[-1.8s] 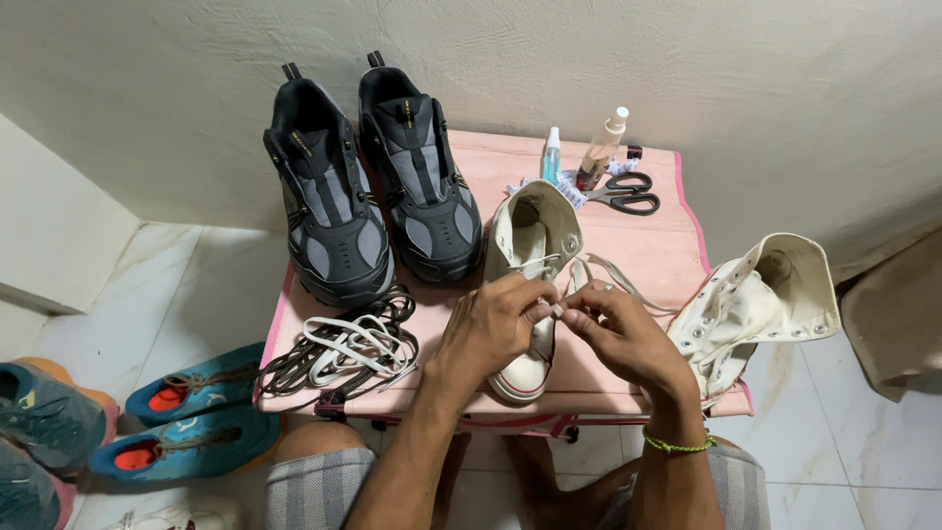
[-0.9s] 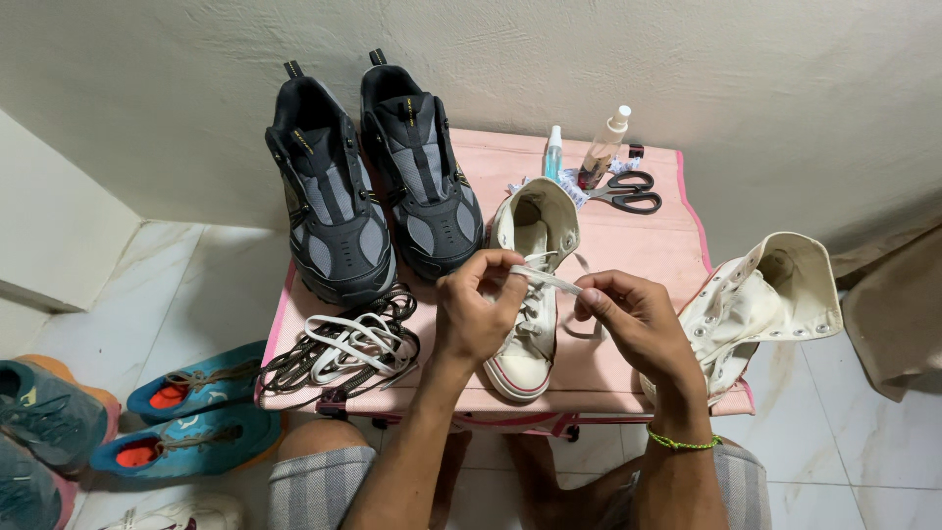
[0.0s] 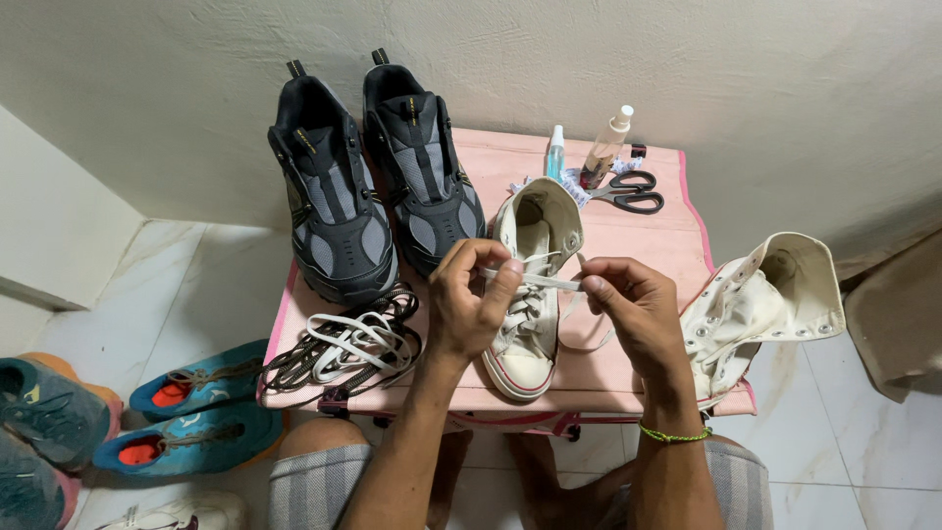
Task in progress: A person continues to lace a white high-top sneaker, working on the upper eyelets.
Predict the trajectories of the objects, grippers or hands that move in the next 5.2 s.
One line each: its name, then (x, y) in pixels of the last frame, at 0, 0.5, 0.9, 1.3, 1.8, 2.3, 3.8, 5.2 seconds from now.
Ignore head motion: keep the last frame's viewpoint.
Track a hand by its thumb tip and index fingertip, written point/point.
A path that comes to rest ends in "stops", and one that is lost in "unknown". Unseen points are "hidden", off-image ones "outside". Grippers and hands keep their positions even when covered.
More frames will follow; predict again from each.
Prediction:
white shoelace: (545, 281) (545, 280) (548, 280) (548, 290) (549, 286) (536, 289) (533, 267) (528, 270)
left hand: (519, 263)/(508, 259) (526, 273)/(521, 261) (514, 272)/(515, 274) (563, 306)/(551, 264) (530, 283)/(530, 281) (546, 292)/(544, 269) (510, 252)/(506, 247) (526, 262)/(526, 265)
right hand: (589, 280)/(587, 267) (571, 289)/(572, 273) (589, 288)/(591, 273) (563, 293)/(566, 279) (567, 291)/(565, 274) (555, 294)/(558, 283) (561, 262)/(562, 254) (541, 265)/(529, 261)

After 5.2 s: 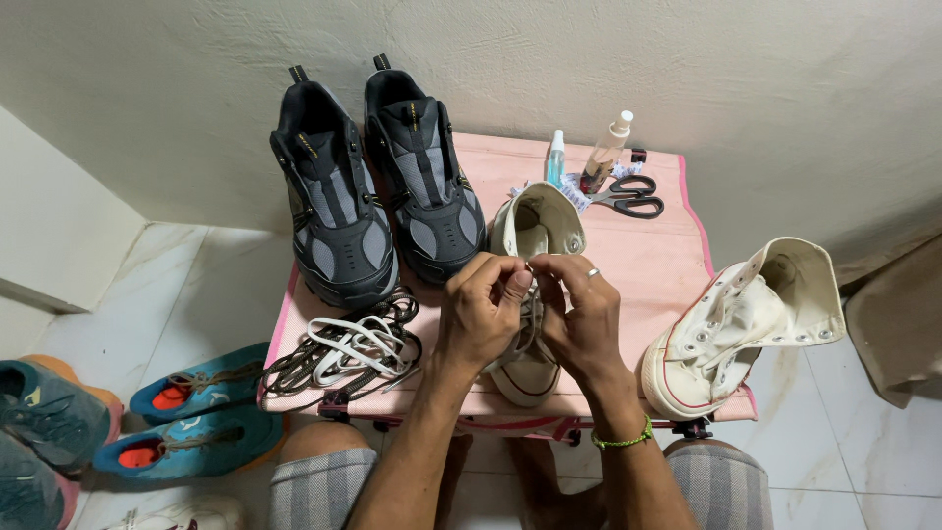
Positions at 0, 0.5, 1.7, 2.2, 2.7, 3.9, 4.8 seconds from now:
left hand: (526, 267)/(526, 271) (521, 269)/(520, 273) (500, 262)/(508, 245) (490, 263)/(502, 232) (457, 268)/(483, 255) (429, 256)/(440, 243) (438, 259)/(454, 258)
right hand: (541, 271)/(529, 266) (537, 270)/(529, 269) (527, 255)/(531, 261) (535, 262)/(530, 251) (588, 280)/(600, 256) (619, 270)/(625, 262) (595, 271)/(597, 262)

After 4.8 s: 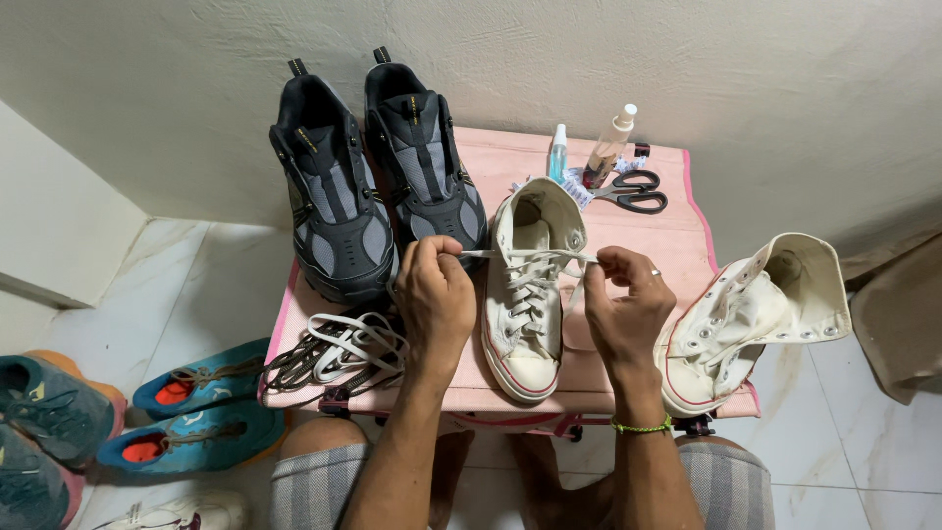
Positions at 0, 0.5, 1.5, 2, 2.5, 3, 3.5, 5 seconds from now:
left hand: (440, 254)/(456, 252) (480, 257)/(493, 249) (499, 271)/(499, 256) (470, 246)/(471, 254) (473, 246)/(475, 252) (460, 245)/(467, 238) (545, 297)/(548, 276) (541, 291)/(547, 253)
right hand: (598, 265)/(601, 256) (593, 265)/(593, 259) (563, 273)/(576, 262) (564, 272)/(588, 247) (593, 257)/(582, 272) (621, 249)/(596, 284) (552, 302)/(539, 284) (604, 285)/(605, 266)

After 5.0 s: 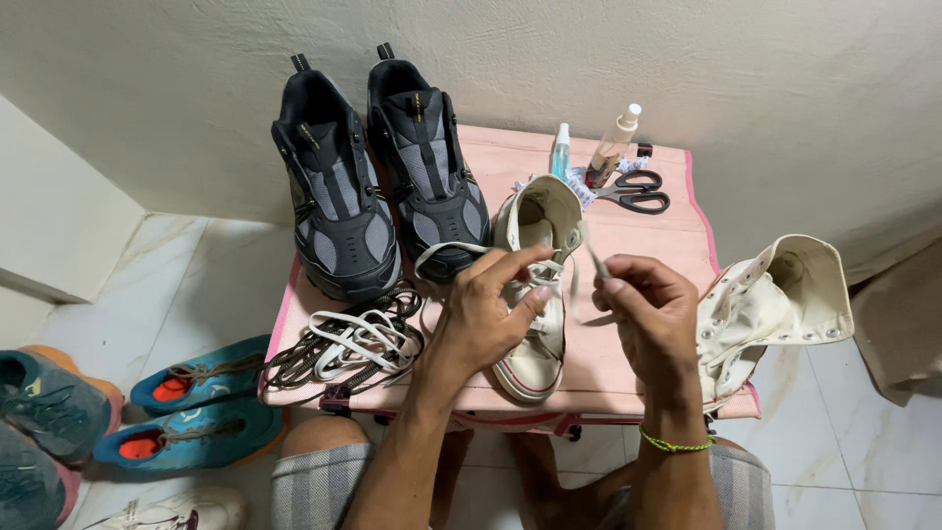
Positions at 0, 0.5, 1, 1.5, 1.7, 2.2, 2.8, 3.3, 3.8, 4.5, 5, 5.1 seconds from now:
white shoelace: (545, 274) (539, 266) (544, 273) (540, 273) (535, 271) (521, 265) (519, 267) (519, 263) (538, 253) (531, 254) stops
left hand: (545, 290)/(551, 251) (565, 297)/(571, 290) (552, 279)/(545, 275) (539, 281)/(541, 280) (513, 259)/(518, 253) (508, 253)/(505, 228) (503, 247)/(510, 223) (503, 246)/(507, 230) (491, 247)/(496, 219) (441, 234)/(445, 211) (505, 247)/(506, 240) (495, 244)/(504, 237)
right hand: (607, 284)/(609, 265) (583, 297)/(579, 286) (564, 294)/(564, 284) (552, 282)/(550, 280) (565, 263)/(561, 267) (538, 244)/(539, 244) (538, 243)/(531, 244) (534, 245)/(526, 234) (599, 258)/(618, 227) (575, 267)/(584, 251) (554, 262)/(568, 241) (548, 249)/(555, 237)

